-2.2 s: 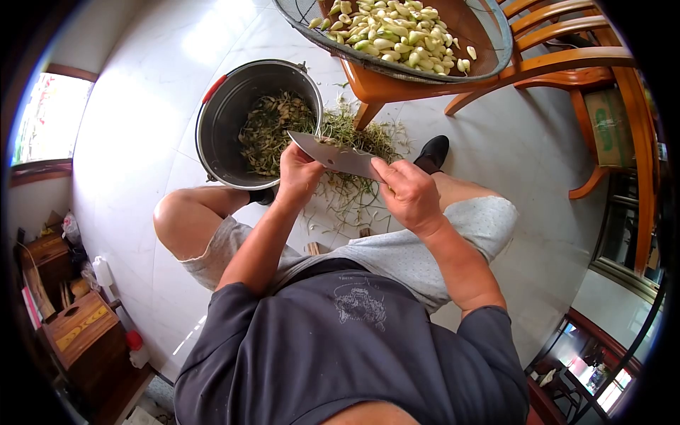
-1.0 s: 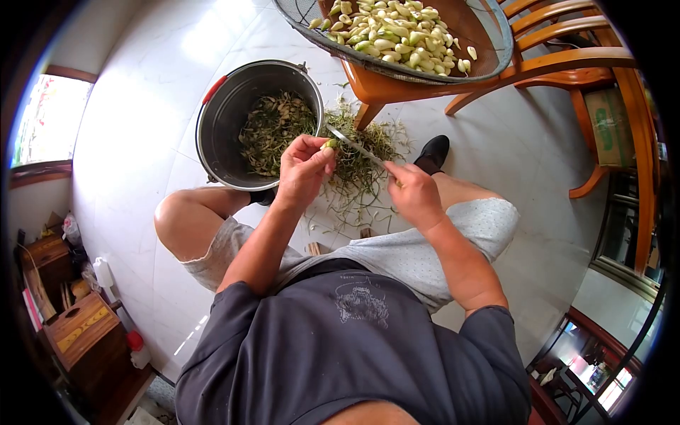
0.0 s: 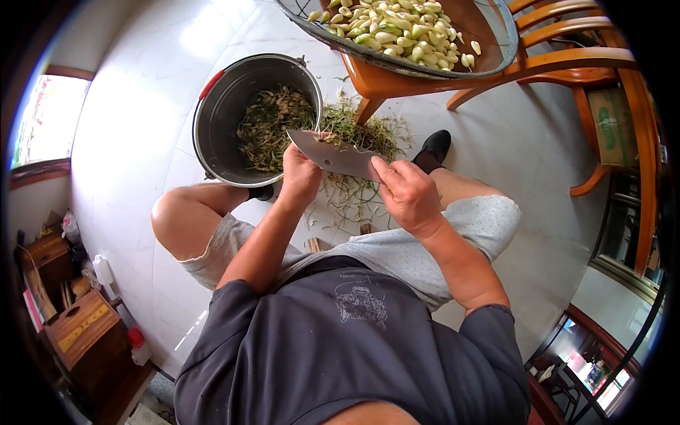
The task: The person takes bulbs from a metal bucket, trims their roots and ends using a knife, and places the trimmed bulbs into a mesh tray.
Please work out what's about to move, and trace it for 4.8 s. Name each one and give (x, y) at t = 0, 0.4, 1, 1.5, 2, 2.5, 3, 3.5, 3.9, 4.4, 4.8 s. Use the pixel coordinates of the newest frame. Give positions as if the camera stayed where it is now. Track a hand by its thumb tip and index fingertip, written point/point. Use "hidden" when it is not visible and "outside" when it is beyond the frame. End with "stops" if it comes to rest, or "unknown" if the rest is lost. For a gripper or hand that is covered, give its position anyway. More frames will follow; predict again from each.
broad steel knife: (340, 157) (337, 160) (335, 162) (337, 157) (344, 151) (335, 163) (355, 138) (338, 159) (360, 144) (351, 140) (338, 159)
right hand: (386, 182)/(377, 160) (383, 184)/(375, 163) (383, 185)/(374, 163) (385, 185)/(377, 160) (390, 178)/(381, 157) (384, 188)/(374, 163) (392, 176)/(385, 155) (385, 184)/(377, 161) (396, 172)/(391, 154) (389, 176)/(384, 157) (388, 182)/(379, 160)

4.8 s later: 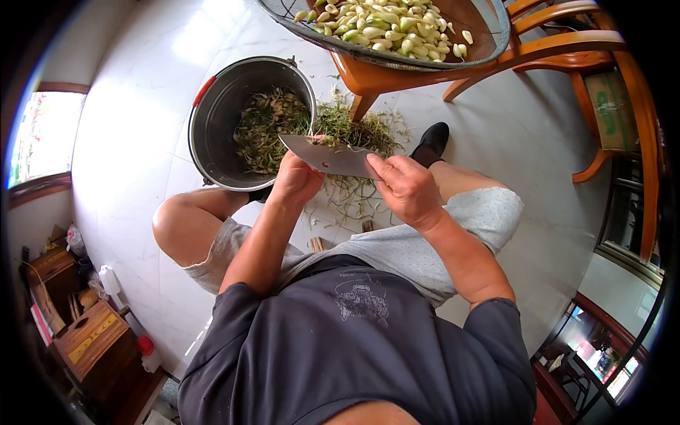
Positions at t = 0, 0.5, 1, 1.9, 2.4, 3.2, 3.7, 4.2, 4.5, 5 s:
broad steel knife: (331, 158) (365, 129) (333, 159) (362, 141) (335, 160) (363, 133) (344, 131) (338, 155) (369, 129) (361, 115)
plump greenish bulb: (326, 141) (327, 142) (329, 141) (327, 146) (328, 139) (326, 140) (327, 140) (331, 139) (329, 138) (363, 162)
left hand: (317, 145)/(321, 137) (325, 147)/(321, 137) (326, 146)/(320, 136) (328, 152)/(324, 143) (325, 145)/(320, 132) (324, 145)/(324, 135) (325, 145)/(326, 133) (325, 143)/(323, 136) (326, 140)/(326, 135) (361, 167)/(356, 159)
right hand: (384, 179)/(373, 158) (394, 165)/(387, 149) (383, 180)/(372, 159) (398, 168)/(393, 152) (382, 177)/(374, 158) (400, 164)/(394, 149) (385, 170)/(380, 153) (382, 176)/(376, 158) (389, 164)/(389, 150) (368, 165)/(367, 157)

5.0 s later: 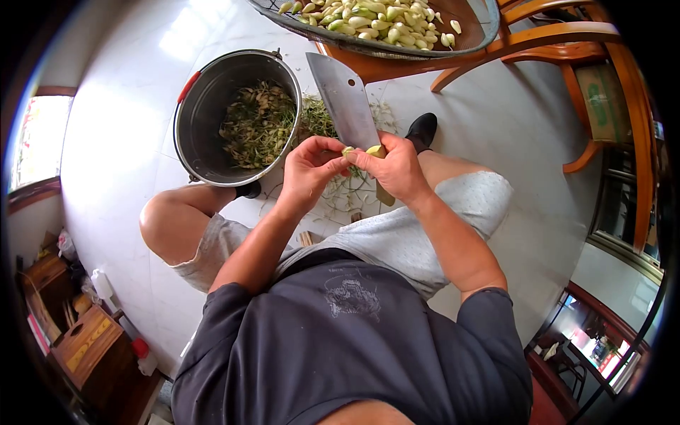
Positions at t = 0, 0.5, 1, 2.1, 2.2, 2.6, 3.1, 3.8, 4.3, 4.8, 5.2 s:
broad steel knife: (346, 104) (349, 103) (340, 111) (354, 106) (359, 114) (352, 130) (345, 139) (332, 141) (332, 143) (333, 139) (338, 126)
plump greenish bulb: (348, 152) (348, 152) (349, 157) (339, 150) (326, 136) hidden hidden hidden hidden hidden hidden
small slender white bulb: hidden hidden hidden hidden hidden hidden hidden hidden hidden (248, 111) (267, 110)
left hand: (347, 157)/(342, 149) (345, 155)/(344, 147) (353, 162)/(350, 149) (341, 156)/(341, 144) (330, 141)/(328, 130) outside (247, 108)/(247, 108) (254, 102)/(253, 101) (263, 110)/(261, 108) (248, 106)/(248, 108) (273, 116)/(273, 117)
right hand: (353, 154)/(353, 146) (360, 154)/(355, 146) (360, 158)/(356, 145) (368, 153)/(371, 141) (372, 155)/(377, 145) (375, 164)/(378, 154) (366, 168)/(371, 158) (360, 169)/(361, 158) (357, 168)/(358, 156) (358, 168)/(358, 152) (363, 162)/(363, 147)

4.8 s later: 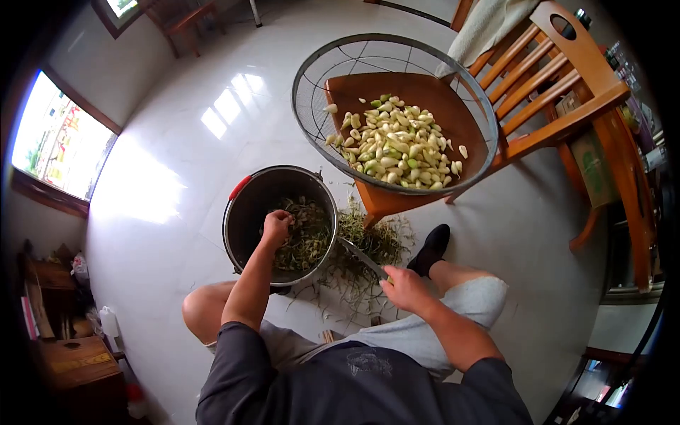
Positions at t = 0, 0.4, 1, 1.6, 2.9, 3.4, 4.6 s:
broad steel knife: (364, 259) (370, 253) (356, 269) (376, 248) (362, 255) (376, 258) (362, 260)
small slender white bulb: (290, 221) (315, 233) (348, 260) (347, 254) (353, 252) (353, 255) hidden
left hand: (290, 217)/(290, 218) (320, 239)/(319, 239) (348, 266)/(347, 269) (343, 252)/(341, 251) (348, 254)/(348, 254) (348, 256)/(347, 255) (302, 217)/(298, 210)
right hand: (383, 283)/(383, 270) (388, 281)/(388, 268) (392, 284)/(386, 274) (396, 274)/(396, 265) (390, 280)/(388, 270) (395, 277)/(394, 272) (386, 280)/(386, 275)

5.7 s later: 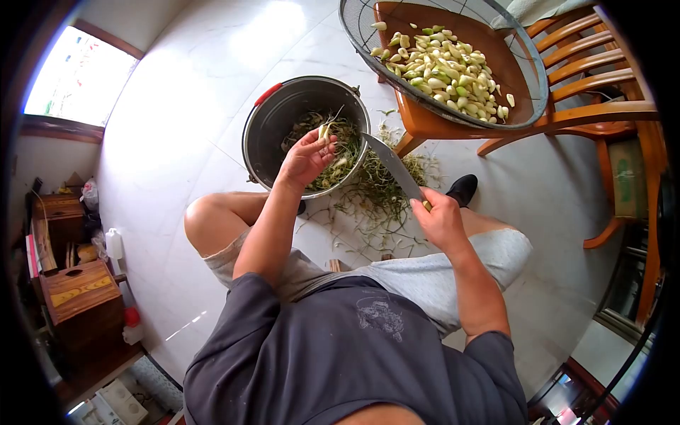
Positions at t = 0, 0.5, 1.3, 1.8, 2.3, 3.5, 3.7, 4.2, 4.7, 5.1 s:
broad steel knife: (396, 168) (385, 163) (392, 174) (422, 176) (414, 165) (399, 171) (398, 172) (417, 179) (412, 184) (402, 185)
small white bulb: (323, 134) (340, 145) (363, 155) (379, 163) (369, 155) (384, 162) (384, 165) (381, 156) (382, 51) hidden
left hand: (322, 137)/(327, 128) (339, 148)/(341, 144) (373, 166)/(377, 165) (373, 161)/(381, 161) (368, 155)/(369, 153) (380, 162)/(379, 161) (381, 164)/(379, 162) (378, 154)/(377, 155) (379, 50)/(376, 57) (324, 155)/(328, 149)
right hand: (416, 203)/(416, 192) (412, 198)/(411, 184) (425, 206)/(422, 189) (440, 205)/(437, 199) (430, 200)/(431, 187) (423, 206)/(422, 193) (424, 206)/(422, 193) (434, 208)/(434, 200) (431, 213)/(433, 210) (423, 211)/(425, 209)

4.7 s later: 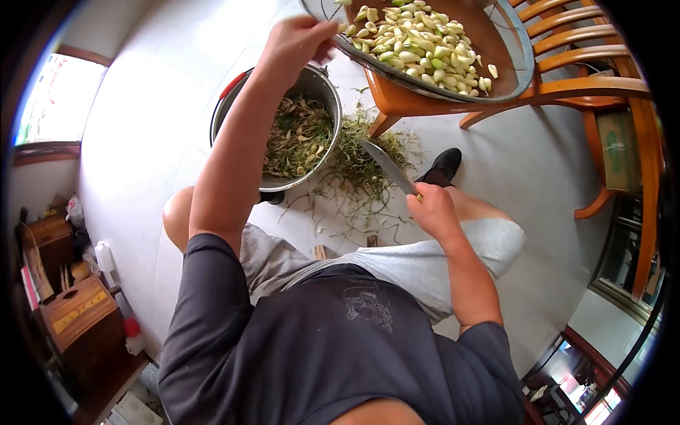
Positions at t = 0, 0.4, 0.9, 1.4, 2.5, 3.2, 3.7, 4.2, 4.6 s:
broad steel knife: (389, 167) (379, 169) (379, 157) (355, 168) (369, 159) (366, 164) (393, 165) (389, 168) (375, 169)
pale cream bulb: hidden hidden (297, 123) (338, 162) (350, 155) (352, 160) (348, 155) (353, 29) hidden
left hand: (338, 25)/(336, 34) (296, 141)/(301, 135) (299, 121)/(300, 127) (336, 162)/(342, 166) (346, 158)/(346, 151) (351, 161)/(346, 158) (344, 154)/(340, 150) (343, 32)/(343, 42) (291, 136)/(283, 136)
right hand: (412, 196)/(413, 193) (403, 194)/(405, 192) (403, 189)/(402, 180) (395, 199)/(390, 182) (399, 193)/(398, 178) (400, 196)/(395, 182) (416, 194)/(415, 191) (412, 198)/(413, 196) (401, 194)/(401, 187)

